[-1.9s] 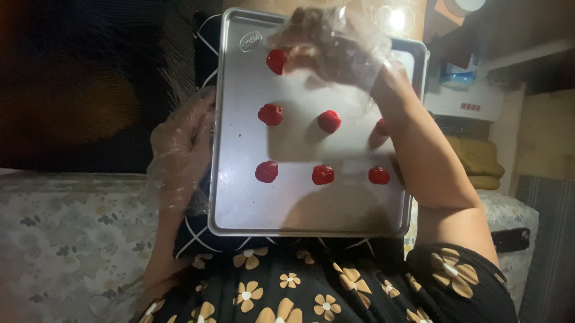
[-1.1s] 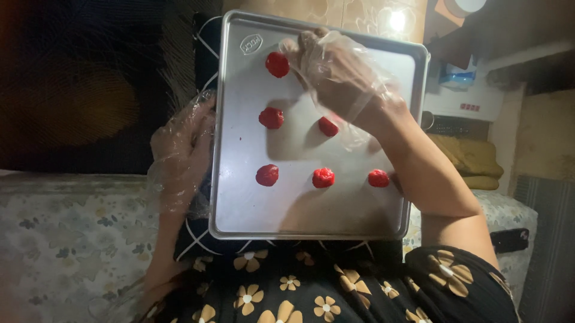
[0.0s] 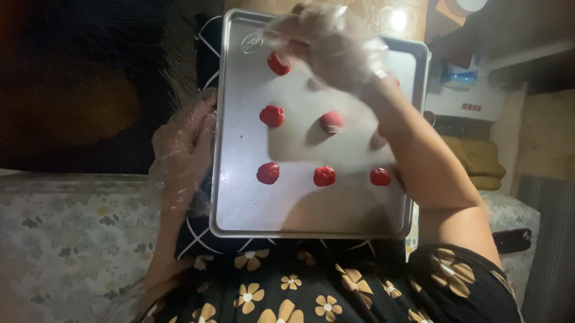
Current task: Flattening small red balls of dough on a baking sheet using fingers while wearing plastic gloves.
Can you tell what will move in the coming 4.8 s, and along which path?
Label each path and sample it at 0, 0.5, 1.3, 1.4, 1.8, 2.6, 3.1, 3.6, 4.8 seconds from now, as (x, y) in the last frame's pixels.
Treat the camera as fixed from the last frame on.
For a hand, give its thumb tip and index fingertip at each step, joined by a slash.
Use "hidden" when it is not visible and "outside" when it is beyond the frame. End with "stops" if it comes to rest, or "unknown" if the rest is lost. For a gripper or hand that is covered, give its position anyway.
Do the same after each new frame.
right hand: (279, 47)/(267, 39) (286, 59)/(273, 48) (268, 109)/(273, 109) (277, 108)/(270, 104) (274, 125)/(256, 104) (280, 115)/(270, 108) (276, 105)/(269, 108) (276, 109)/(270, 106) (443, 180)/(476, 150)

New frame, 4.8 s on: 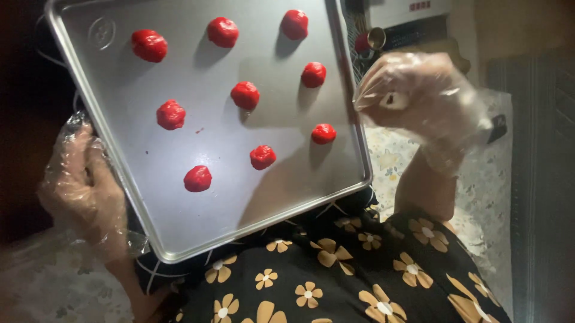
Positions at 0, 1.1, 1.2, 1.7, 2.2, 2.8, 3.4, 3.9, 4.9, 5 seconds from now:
left hand: (90, 148)/(92, 125) (83, 152)/(85, 138) (86, 156)/(87, 135) (92, 155)/(90, 137) (94, 153)/(90, 135) (92, 156)/(88, 136) stops
right hand: (370, 122)/(382, 82) (345, 79)/(346, 66) (334, 65)/(337, 63) (328, 61)/(308, 60) (341, 71)/(331, 56) (305, 82)/(300, 66) (317, 83)/(318, 60) (353, 84)/(341, 69) (294, 105)/(259, 100) (285, 146)/(261, 133)

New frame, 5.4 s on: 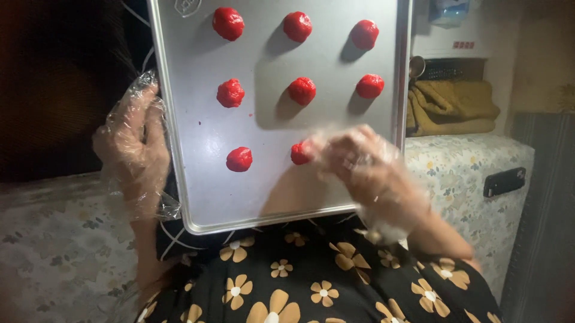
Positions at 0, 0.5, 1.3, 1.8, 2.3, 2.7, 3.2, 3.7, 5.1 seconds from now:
right hand: (333, 165)/(315, 148) (329, 166)/(315, 144) (318, 151)/(290, 144) (346, 136)/(335, 123) (323, 160)/(286, 149) (325, 154)/(281, 151) (332, 147)/(289, 143) (335, 148)/(330, 152) (335, 138)/(294, 131)

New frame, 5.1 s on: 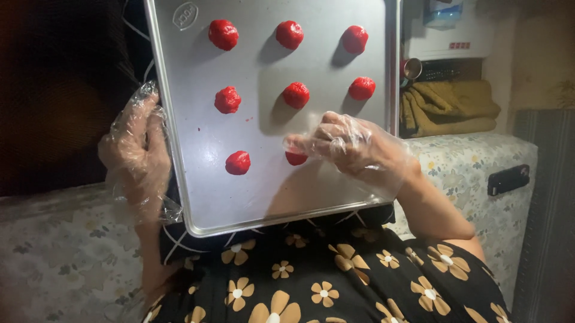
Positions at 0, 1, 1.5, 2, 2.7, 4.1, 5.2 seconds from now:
right hand: (331, 140)/(290, 134) (334, 151)/(316, 137) (352, 168)/(317, 160) (349, 149)/(310, 147) (316, 163)/(281, 156) (368, 93)/(363, 76) (362, 95)/(354, 81)

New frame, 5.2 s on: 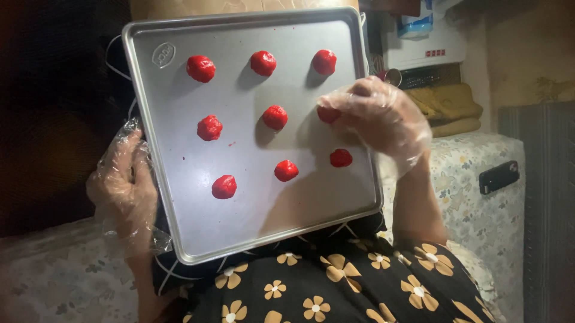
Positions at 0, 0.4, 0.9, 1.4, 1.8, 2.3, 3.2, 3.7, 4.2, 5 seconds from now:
right hand: (333, 113)/(325, 101) (334, 99)/(355, 108) (335, 120)/(321, 103) (340, 107)/(338, 103) (401, 77)/(356, 45) (324, 75)/(315, 49) (342, 57)/(321, 41) (309, 170)/(275, 175) (401, 87)/(357, 41) (336, 60)/(342, 49)

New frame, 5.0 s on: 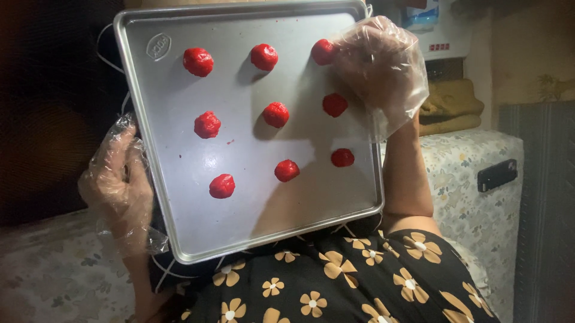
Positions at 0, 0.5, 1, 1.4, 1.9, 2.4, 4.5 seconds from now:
right hand: (339, 53)/(347, 41) (342, 56)/(344, 49) (402, 47)/(406, 48) (288, 186)/(283, 179) (283, 177)/(280, 170) (309, 165)/(275, 175) (302, 172)/(267, 172)

